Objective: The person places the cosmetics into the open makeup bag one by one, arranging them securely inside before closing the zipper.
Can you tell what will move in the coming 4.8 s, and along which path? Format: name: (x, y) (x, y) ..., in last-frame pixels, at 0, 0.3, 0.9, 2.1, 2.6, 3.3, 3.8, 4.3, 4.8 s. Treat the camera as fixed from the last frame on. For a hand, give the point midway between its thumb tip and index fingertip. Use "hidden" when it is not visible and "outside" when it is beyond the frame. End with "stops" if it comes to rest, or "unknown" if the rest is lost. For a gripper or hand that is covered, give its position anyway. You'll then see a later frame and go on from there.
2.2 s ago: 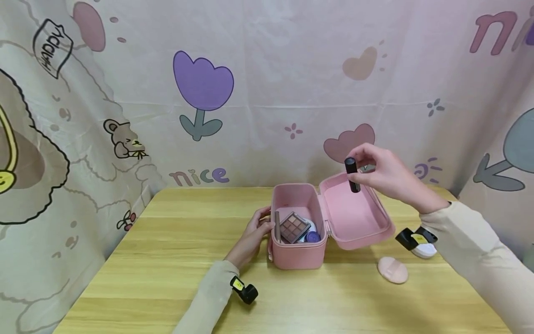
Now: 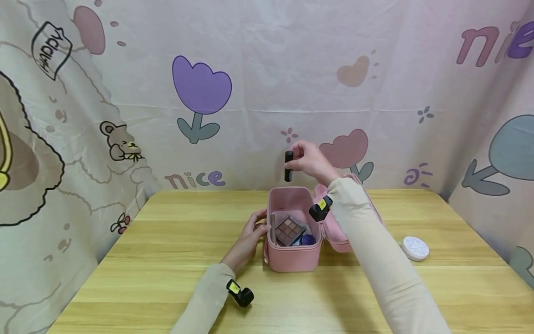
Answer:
black lipstick tube: (289, 166) (285, 171) (280, 176) (276, 191) (276, 194) (280, 205) stops
right hand: (282, 161) (277, 165) (272, 170) (270, 187) stops

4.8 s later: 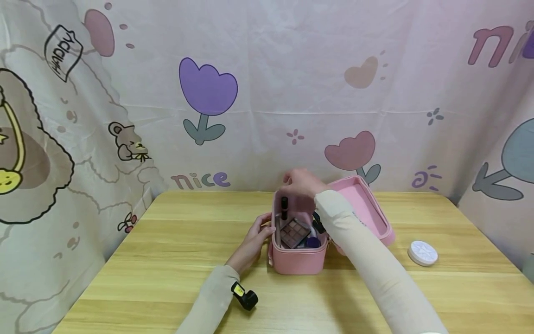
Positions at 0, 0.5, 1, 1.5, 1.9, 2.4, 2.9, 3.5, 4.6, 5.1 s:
right hand: (276, 189) (271, 190) (279, 174) (307, 164) (320, 168) (338, 176) (357, 191) (401, 198) (397, 252) (391, 269)

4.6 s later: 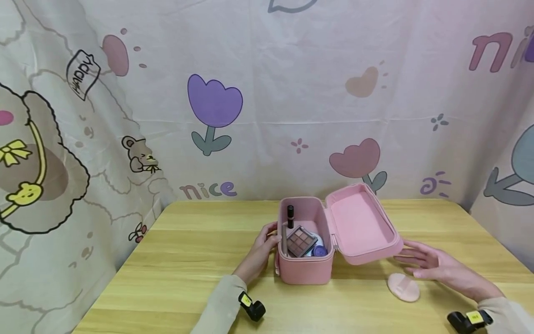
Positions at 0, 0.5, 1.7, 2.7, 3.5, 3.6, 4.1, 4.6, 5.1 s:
round pink powder puff: (404, 288) (404, 288) (399, 277) (404, 260) (422, 245) (422, 243) (422, 235) (405, 230) (397, 228)
right hand: (405, 259) (400, 277) (393, 277) (396, 254) (417, 243) (417, 242) (417, 234) (401, 229) (392, 229)

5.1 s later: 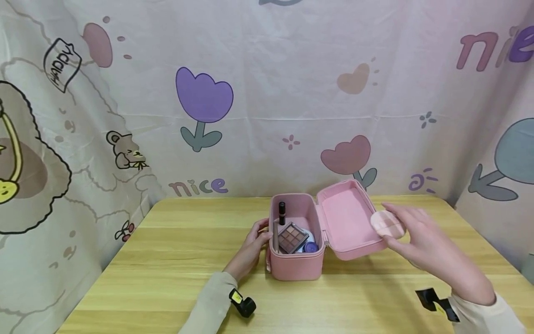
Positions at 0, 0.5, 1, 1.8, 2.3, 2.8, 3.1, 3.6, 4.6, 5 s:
round pink powder puff: (387, 225) (369, 223) (357, 224) (341, 208) (330, 200) (319, 193) (313, 194) (304, 200) (296, 205) (301, 220)
right hand: (382, 225) (362, 222) (350, 222) (335, 207) (327, 199) (314, 193) (307, 193) (299, 198) (292, 208) (292, 207)

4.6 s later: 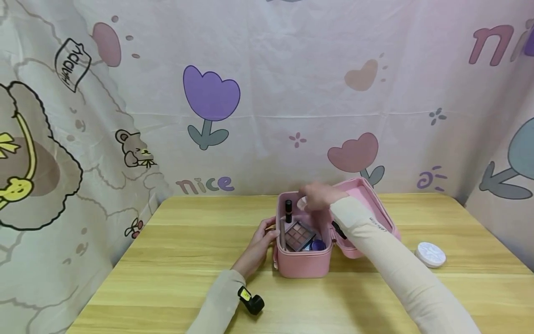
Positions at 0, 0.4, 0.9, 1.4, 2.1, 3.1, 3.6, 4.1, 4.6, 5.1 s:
round pink powder puff: (303, 203) (308, 218) stops
right hand: (299, 206) (298, 205) (298, 205) (305, 201) (335, 195) (433, 203) (444, 224) (436, 240) (432, 246) (425, 247)

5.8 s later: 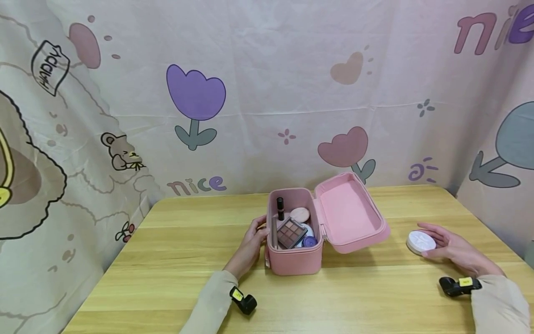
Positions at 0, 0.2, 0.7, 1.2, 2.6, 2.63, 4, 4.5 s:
round white compact: (421, 243) (421, 243) (420, 241) (423, 239) (424, 216) (424, 216) (409, 209) (401, 209)
right hand: (416, 240) (416, 240) (417, 238) (417, 235) (419, 212) (419, 212) (405, 205) (395, 205)

